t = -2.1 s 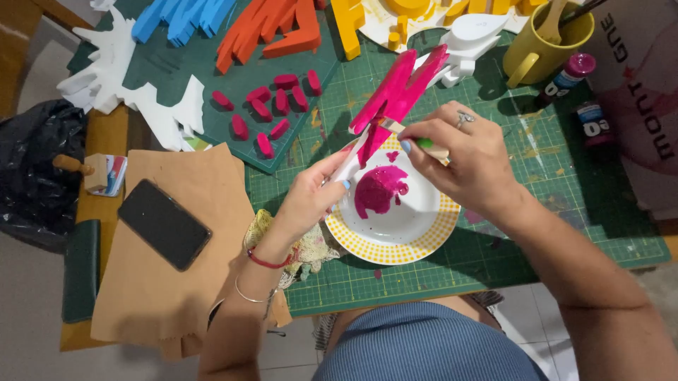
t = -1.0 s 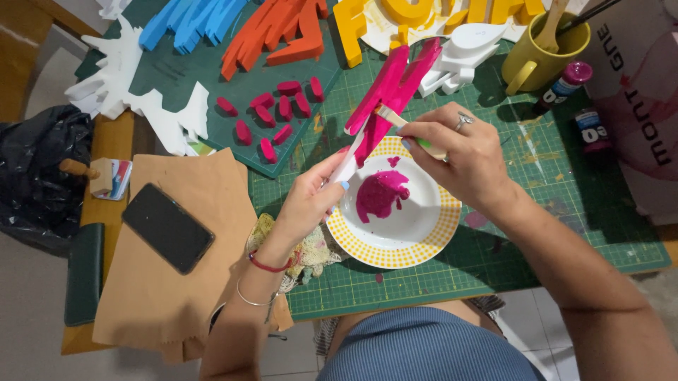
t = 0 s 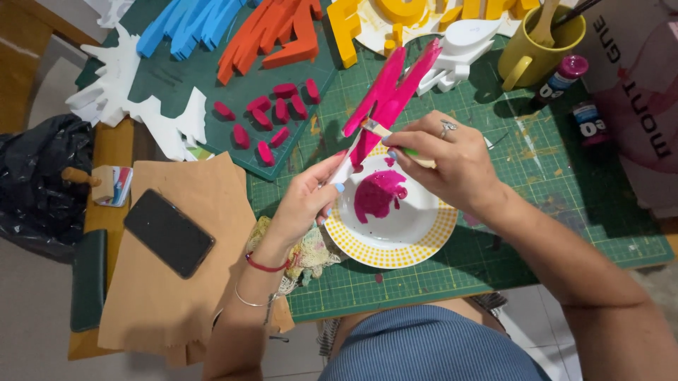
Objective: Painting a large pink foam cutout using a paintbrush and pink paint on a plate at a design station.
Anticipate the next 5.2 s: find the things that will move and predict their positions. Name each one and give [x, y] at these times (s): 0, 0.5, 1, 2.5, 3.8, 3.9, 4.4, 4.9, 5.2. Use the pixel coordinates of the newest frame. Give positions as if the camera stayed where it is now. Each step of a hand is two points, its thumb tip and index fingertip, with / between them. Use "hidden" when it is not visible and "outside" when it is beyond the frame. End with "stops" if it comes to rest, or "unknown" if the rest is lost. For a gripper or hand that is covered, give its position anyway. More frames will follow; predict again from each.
wooden-handled paintbrush: [398, 144] [400, 144] [427, 112] [411, 145] [400, 154] [399, 155] [396, 148] [407, 149] [397, 158]
right hand: [395, 146]/[389, 143] [394, 146]/[388, 142] [430, 126]/[421, 110] [403, 148]/[398, 145] [394, 157]/[388, 154] [395, 163]/[387, 158] [391, 151]/[381, 148] [400, 154]/[392, 151] [392, 162]/[382, 156]

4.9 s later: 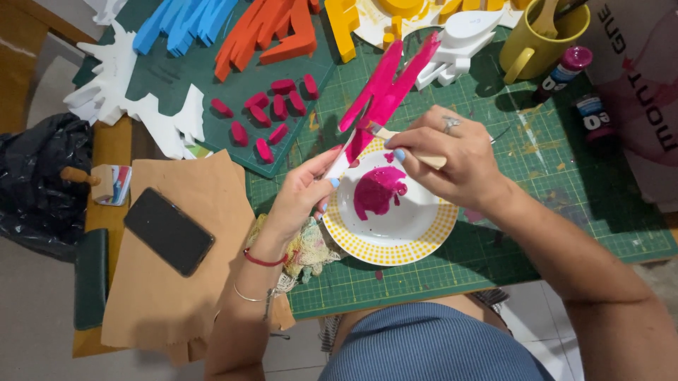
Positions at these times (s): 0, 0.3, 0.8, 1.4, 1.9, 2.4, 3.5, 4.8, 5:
large pink and white foam cutout: [376, 108] [385, 112] [361, 113] [365, 112] [370, 115] [388, 126] [391, 123] [376, 109] [374, 107]
wooden-handled paintbrush: [405, 145] [395, 154] [398, 188] [406, 177] [429, 167] [407, 168] [414, 152] [424, 168] [402, 178]
left hand: [335, 183]/[339, 147] [338, 189]/[344, 149] [331, 179]/[333, 145] [329, 180]/[333, 147] [331, 180]/[338, 149] [340, 193]/[354, 159] [344, 193]/[349, 158] [341, 183]/[338, 145] [336, 181]/[337, 146]
right hand: [398, 150]/[390, 147] [390, 158]/[380, 152] [392, 194]/[394, 190] [400, 181]/[401, 180] [421, 174]/[410, 169] [401, 174]/[395, 166] [410, 157]/[401, 151] [425, 175]/[412, 168] [398, 191]/[392, 182]

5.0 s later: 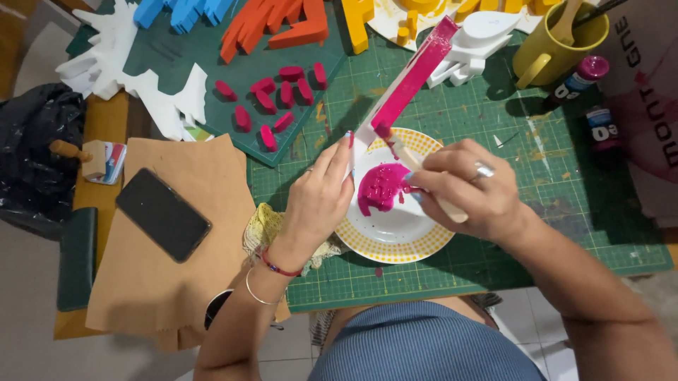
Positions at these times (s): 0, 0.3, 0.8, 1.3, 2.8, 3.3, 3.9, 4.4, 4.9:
large pink and white foam cutout: [392, 102] [392, 106] [391, 103] [386, 102] [404, 112] [402, 109] [398, 109] [396, 108] [389, 102]
wooden-handled paintbrush: [422, 176] [413, 183] [404, 183] [405, 181] [424, 168] [420, 165] [416, 163] [406, 171] [412, 171]
left hand: [346, 174]/[351, 138] [347, 174]/[352, 139] [345, 173]/[350, 139] [345, 173]/[346, 138] [360, 183]/[362, 145] [357, 181]/[360, 146] [357, 181]/[360, 147] [356, 180]/[355, 139] [352, 176]/[348, 140]
right hand: [416, 189]/[411, 179] [408, 193]/[405, 186] [399, 186]/[397, 184] [401, 187]/[400, 184] [415, 163]/[410, 159] [409, 166]/[404, 161] [409, 161]/[407, 156] [395, 176]/[390, 168] [406, 179]/[401, 173]

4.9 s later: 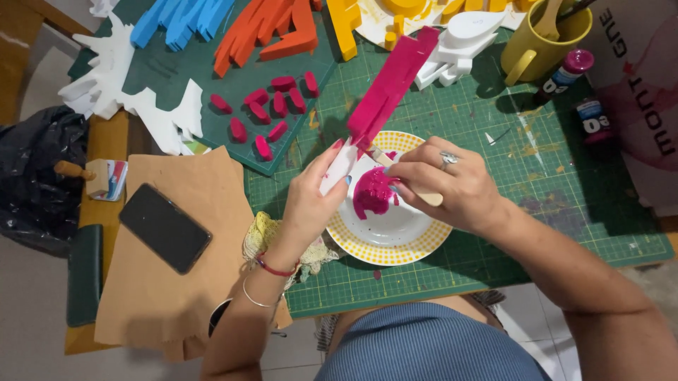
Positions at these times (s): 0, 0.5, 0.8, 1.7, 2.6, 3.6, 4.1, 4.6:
large pink and white foam cutout: [377, 106] [380, 105] [379, 104] [354, 105] [381, 106] [379, 102] stops
wooden-handled paintbrush: [399, 173] [392, 172] [395, 174] [404, 184] [392, 177] [397, 173] [446, 137] [392, 179]
left hand: [345, 180]/[340, 144] [346, 180]/[337, 135] [346, 179]/[333, 132] [334, 173]/[326, 140] [344, 183]/[341, 147] [340, 181]/[338, 145] stops
right hand: [394, 180]/[389, 175] [386, 180]/[381, 172] [387, 182]/[380, 174] [397, 193]/[396, 188] [381, 187]/[378, 179] [390, 178]/[384, 173] [447, 154]/[438, 135] [390, 193]/[381, 179]

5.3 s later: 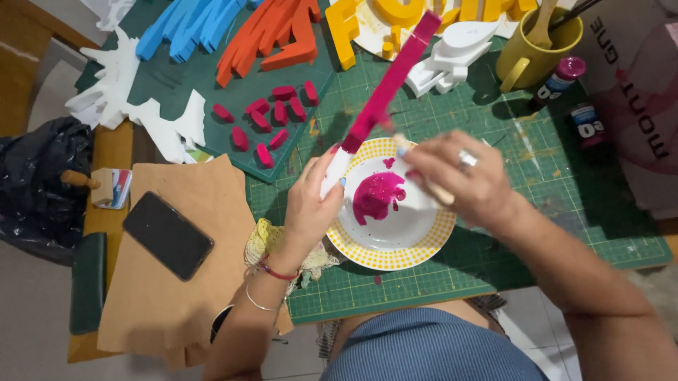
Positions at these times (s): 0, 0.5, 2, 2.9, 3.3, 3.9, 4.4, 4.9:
large pink and white foam cutout: [379, 102] [378, 95] [391, 103] [380, 94] [385, 99] [402, 112] stops
wooden-handled paintbrush: [415, 159] [454, 148] [428, 151] [410, 170] [519, 108] [534, 79] [509, 88] [511, 85]
left hand: [338, 185]/[338, 151] [343, 181]/[341, 151] [354, 190]/[356, 153] [345, 187]/[346, 152] [343, 186]/[346, 152] [350, 192]/[355, 158] stops
right hand: [412, 167]/[407, 158] [455, 165]/[445, 147] [424, 163]/[419, 151] [405, 179]/[398, 170] [541, 107]/[527, 102] [558, 71]/[544, 73] [523, 74]/[508, 78] [525, 69]/[507, 78]

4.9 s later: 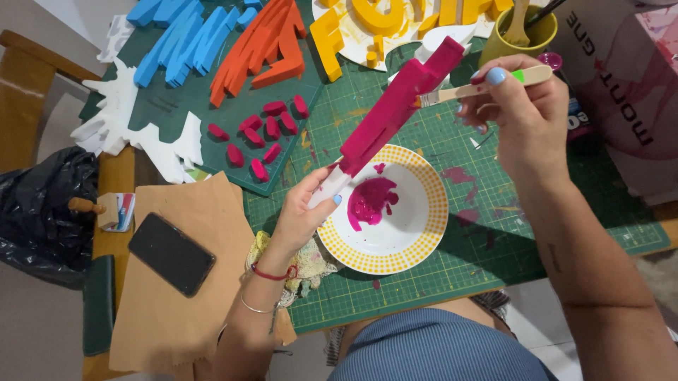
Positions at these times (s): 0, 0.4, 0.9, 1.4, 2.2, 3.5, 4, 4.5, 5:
large pink and white foam cutout: [383, 121] [381, 118] [355, 104] [348, 100] [360, 107] [361, 106] [359, 104] [361, 104] [365, 107]
wooden-handled paintbrush: [481, 88] [481, 89] [461, 100] [415, 129] [467, 90] [418, 135] [409, 163] stops
left hand: [339, 198]/[342, 167] [338, 197]/[342, 166] [330, 189]/[330, 158] [328, 189]/[330, 159] [329, 193]/[335, 165] [329, 195]/[335, 165] [330, 193]/[331, 162] [335, 192]/[335, 161] [337, 194]/[336, 161]
right hand: [492, 71]/[477, 81] [494, 71]/[478, 81] [475, 94]/[459, 91] [420, 145]/[410, 131] [470, 108]/[458, 95] [422, 143]/[412, 139] [414, 174]/[403, 168] stops

